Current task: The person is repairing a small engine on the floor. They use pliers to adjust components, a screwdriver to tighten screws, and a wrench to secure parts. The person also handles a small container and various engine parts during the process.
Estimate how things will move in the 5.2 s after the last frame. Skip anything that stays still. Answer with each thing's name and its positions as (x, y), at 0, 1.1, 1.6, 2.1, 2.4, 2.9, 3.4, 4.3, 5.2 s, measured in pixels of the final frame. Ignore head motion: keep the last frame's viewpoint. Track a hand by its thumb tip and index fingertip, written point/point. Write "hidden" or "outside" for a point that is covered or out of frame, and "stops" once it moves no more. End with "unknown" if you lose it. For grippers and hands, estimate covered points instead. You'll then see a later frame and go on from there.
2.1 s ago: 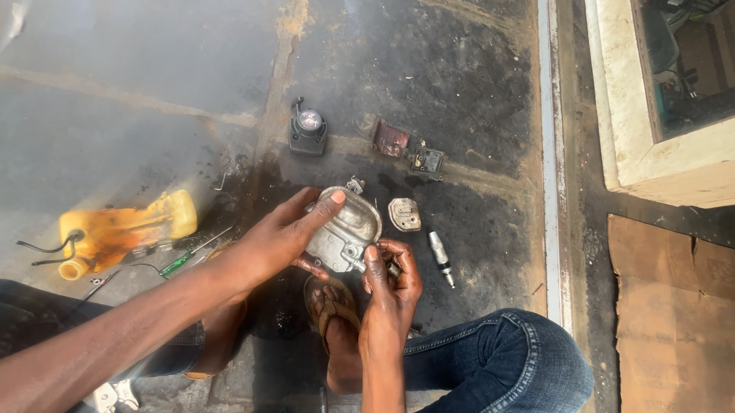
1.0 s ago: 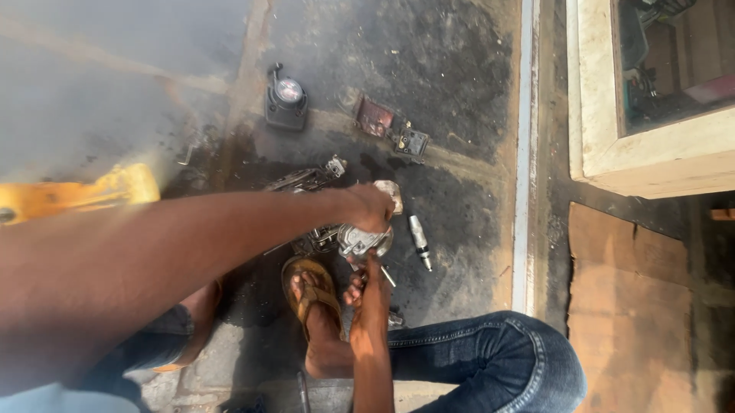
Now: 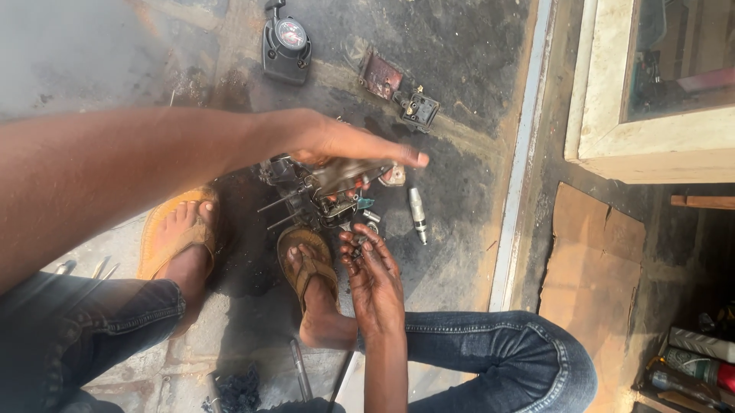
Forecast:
silver metal engine cover: (345, 176) (359, 246) (341, 264) (334, 258) (319, 260) (303, 265) (296, 269) (275, 312) (265, 312)
left hand: (411, 171)/(387, 179) (395, 270)/(392, 261) (407, 268)/(416, 260) (417, 215)/(423, 205) (409, 184)/(414, 191) (397, 199)/(393, 190) (393, 187)/(384, 189) (357, 198)/(367, 194) (315, 204)/(319, 214)
right hand: (367, 245)/(358, 230) (383, 247)/(361, 228) (373, 251)/(334, 239) (366, 252)/(334, 243) (354, 252)/(326, 239) (339, 253)/(313, 239) (331, 258)/(307, 242) (313, 292)/(284, 282) (303, 291)/(275, 284)

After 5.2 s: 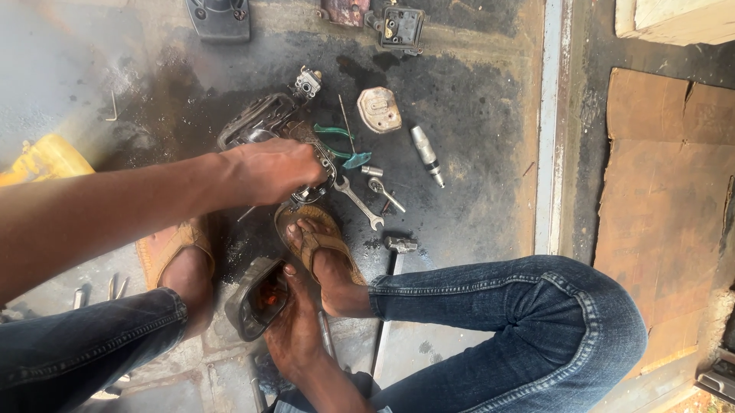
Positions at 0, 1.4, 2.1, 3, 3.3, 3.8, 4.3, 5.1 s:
left hand: (290, 173)/(299, 182) (292, 187)/(303, 189) (301, 179)/(299, 182) (300, 172)/(319, 176) (302, 178)/(318, 179) (304, 173)/(315, 170) (306, 176)/(313, 180) (307, 170)/(320, 171)

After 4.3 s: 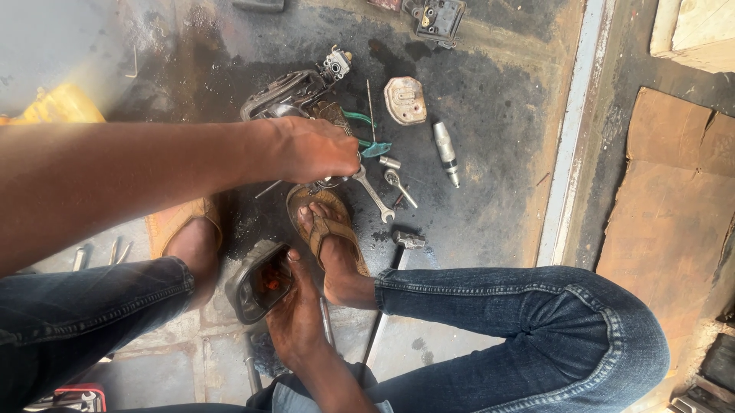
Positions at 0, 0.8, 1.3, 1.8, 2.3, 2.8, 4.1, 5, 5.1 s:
left hand: (327, 162)/(334, 166) (329, 156)/(342, 158) (322, 158)/(343, 158) (319, 160)/(339, 157) (323, 160)/(344, 158) (326, 165)/(334, 161) (323, 169)/(340, 169) (311, 175)/(335, 165) (310, 176)/(328, 165)

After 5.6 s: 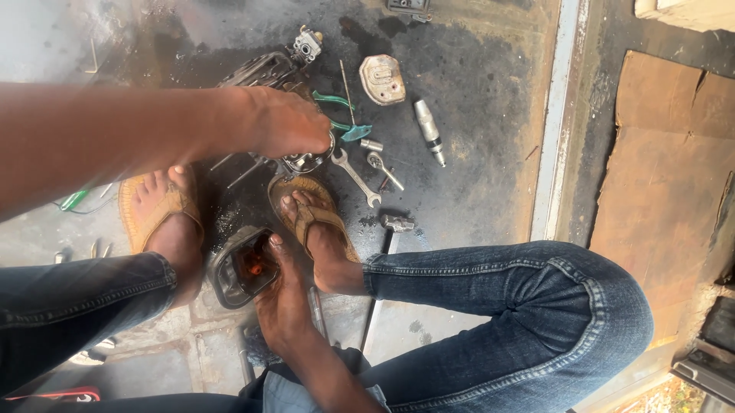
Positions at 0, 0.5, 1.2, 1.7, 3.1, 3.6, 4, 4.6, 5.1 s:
silver metal engine cover: (243, 267) (241, 269) (300, 250) (294, 267) (260, 188) (327, 158) (323, 158) (325, 157) (319, 155)
left hand: (292, 137)/(311, 141) (277, 143)/(293, 141) (245, 255)/(335, 205) (318, 328)/(326, 249) (266, 253)/(279, 134) (292, 173)/(351, 132) (288, 167)/(347, 127) (287, 170)/(349, 129) (283, 160)/(341, 129)
right hand: (278, 242)/(260, 235) (274, 243)/(256, 239) (341, 221)/(321, 207) (351, 242)/(320, 235) (238, 262)/(234, 258) (214, 264)/(200, 257) (201, 274)/(189, 267) (202, 275)/(188, 268) (193, 283)/(187, 272)

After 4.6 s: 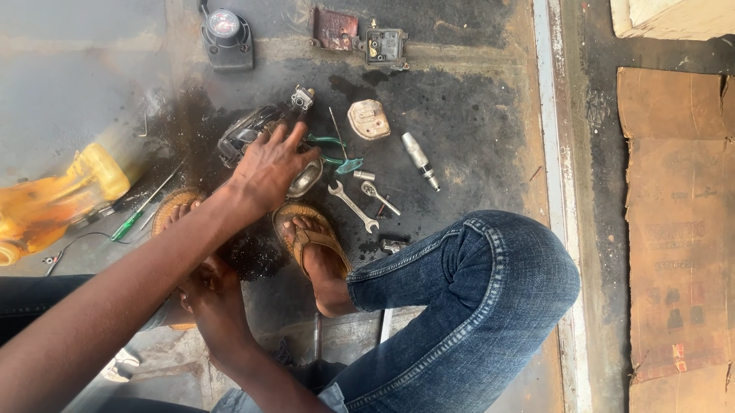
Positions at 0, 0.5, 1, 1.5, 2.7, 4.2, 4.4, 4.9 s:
silver metal engine cover: (302, 174) (299, 175) (298, 175) (297, 172) (294, 159) stops
left hand: (269, 186)/(322, 150) (268, 180)/(317, 152) (270, 202)/(321, 150) (271, 197)/(308, 137) (287, 155)/(280, 133) (272, 146)/(267, 140) (271, 145)/(265, 144) (264, 146)/(266, 144)
right hand: (176, 258)/(173, 258) (172, 267)/(172, 263) (167, 277)/(170, 272) (217, 251)/(212, 256) (310, 165)/(326, 159) (304, 162)/(320, 160) (302, 163)/(317, 162) (297, 165)/(315, 162)

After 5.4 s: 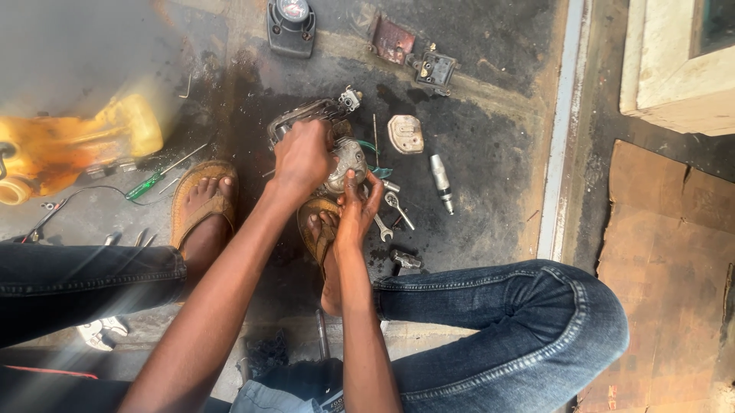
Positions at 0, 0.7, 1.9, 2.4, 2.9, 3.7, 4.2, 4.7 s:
small metal bolts: hidden hidden hidden hidden (363, 166) (384, 169) (385, 174) (384, 159)
left hand: (319, 158)/(324, 148) (341, 178)/(342, 136) (336, 195)/(339, 133) (353, 170)/(357, 141) (348, 168)/(356, 160) (321, 172)/(338, 163) (315, 180)/(334, 170) (324, 180)/(340, 166)
right hand: (350, 171)/(361, 171) (367, 180)/(368, 166) (371, 190)/(376, 184) (375, 166)/(378, 162) (370, 162)/(367, 157) (382, 167)/(392, 158) (375, 163)/(386, 159) (381, 162)/(388, 151)

